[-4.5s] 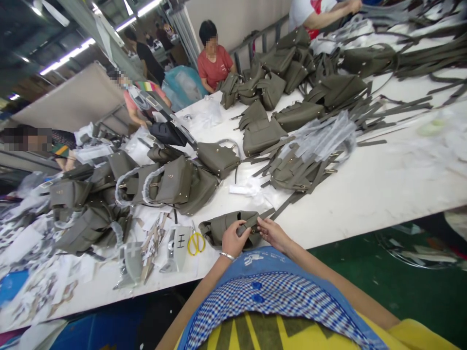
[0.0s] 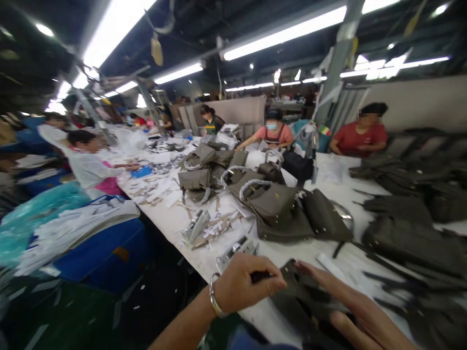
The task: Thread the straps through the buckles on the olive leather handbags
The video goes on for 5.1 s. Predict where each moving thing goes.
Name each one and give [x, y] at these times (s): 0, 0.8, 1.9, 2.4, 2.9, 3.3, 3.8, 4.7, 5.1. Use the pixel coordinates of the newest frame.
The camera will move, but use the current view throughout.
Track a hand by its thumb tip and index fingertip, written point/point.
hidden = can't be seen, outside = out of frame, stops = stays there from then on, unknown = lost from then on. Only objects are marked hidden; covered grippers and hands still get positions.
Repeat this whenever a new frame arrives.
olive leather handbag: [310, 306] [324, 302] [327, 308] [328, 311] [329, 311] [332, 316] [327, 315] [324, 319] [323, 319]
left hand: [281, 279]/[280, 282] [301, 286]/[301, 278] [300, 284]/[305, 278] [312, 293]/[315, 275] [309, 286]/[314, 287] [307, 289]/[309, 279] [307, 290]/[309, 275] [317, 307]/[322, 302] [326, 317]/[324, 315]
right hand: [319, 315]/[300, 270] [452, 293]/[435, 288] [317, 281]/[317, 274] [325, 280]/[320, 282] [323, 286]/[311, 290] [324, 292]/[318, 295] [330, 289]/[317, 284] [322, 295]/[321, 275] [317, 276]/[305, 261]

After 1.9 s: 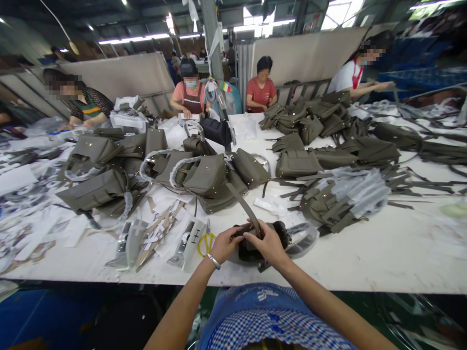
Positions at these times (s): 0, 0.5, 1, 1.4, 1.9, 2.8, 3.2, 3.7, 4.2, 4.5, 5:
olive leather handbag: [261, 243] [262, 246] [262, 245] [263, 249] [260, 251] [260, 253] [259, 256] [261, 256] [261, 254] [261, 256] [259, 259]
left hand: [242, 238]/[245, 230] [250, 239]/[249, 224] [246, 237]/[250, 235] [245, 241]/[245, 231] [245, 241]/[244, 228] [255, 248]/[258, 241] [262, 250]/[261, 249] [284, 250]/[285, 238] [278, 251]/[280, 248] [276, 249]/[280, 239] [265, 246]/[262, 239]
right hand: [249, 232]/[249, 224] [254, 226]/[253, 228] [254, 231]/[249, 238] [254, 237]/[253, 240] [256, 233]/[250, 233] [255, 238]/[252, 222] [246, 230]/[236, 222] [319, 196]/[305, 190] [311, 222]/[300, 218] [293, 230]/[286, 231] [284, 242]/[279, 235]

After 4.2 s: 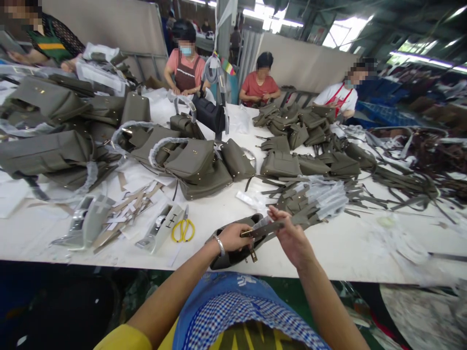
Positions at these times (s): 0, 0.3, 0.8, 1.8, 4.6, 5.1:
left hand: [254, 241]/[256, 238] [254, 239]/[257, 230] [243, 235]/[241, 229] [244, 234]/[240, 238] unknown
right hand: [291, 217]/[282, 213] [273, 223]/[265, 224] [263, 233]/[259, 226] [250, 231]/[244, 235] unknown

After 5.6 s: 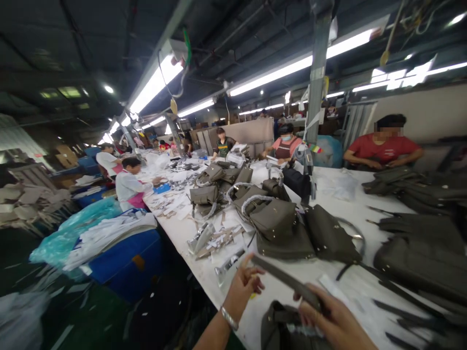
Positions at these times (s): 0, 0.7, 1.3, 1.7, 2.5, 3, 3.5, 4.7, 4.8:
olive leather handbag: [290, 328] [291, 320] [293, 322] [289, 325] [295, 329] [315, 327] [299, 334] [299, 317] [303, 320]
left hand: [259, 274]/[255, 255] [275, 313]/[276, 300] [282, 313]/[282, 299] [279, 308]/[279, 295] [281, 311]/[281, 300] unknown
right hand: [297, 295]/[292, 300] [333, 271]/[333, 270] [294, 291]/[302, 309] [293, 300]/[295, 306] [286, 299]/[294, 312] [283, 311]/[288, 317] [278, 307]/[281, 296] [310, 300]/[306, 316] [315, 306]/[302, 320]

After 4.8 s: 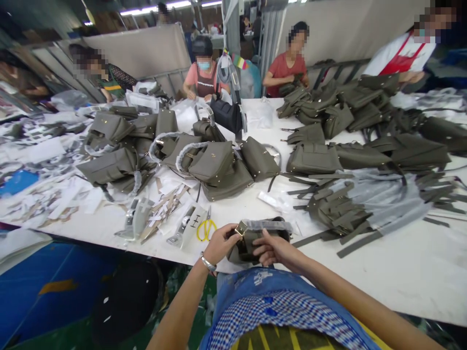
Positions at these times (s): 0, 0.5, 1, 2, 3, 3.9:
olive leather handbag: [257, 243] [255, 233] [251, 225] [253, 223] [251, 224] [248, 236]
left hand: [241, 235]/[244, 229] [245, 242]/[250, 239] [252, 237]/[255, 236] [252, 230]/[248, 225] [236, 251]/[235, 244] [246, 241]/[247, 237]
right hand: [263, 227]/[255, 242] [267, 192]/[262, 203] [255, 215]/[246, 217] [257, 221]/[248, 219] [247, 253]/[246, 246] [251, 243]/[255, 243]

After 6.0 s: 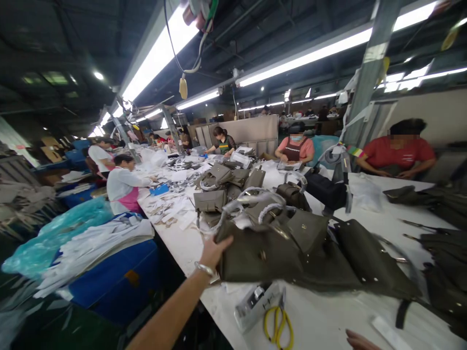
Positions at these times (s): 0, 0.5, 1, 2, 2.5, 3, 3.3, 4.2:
olive leather handbag: [257, 255] hidden hidden [179, 200] stops
olive leather handbag: [372, 258] [372, 258] [372, 258] [396, 276] [414, 289] outside outside outside
left hand: [232, 235]/[227, 232] [256, 231]/[255, 231] [306, 324]/[306, 320] outside/[345, 339] outside/[357, 334] outside outside outside

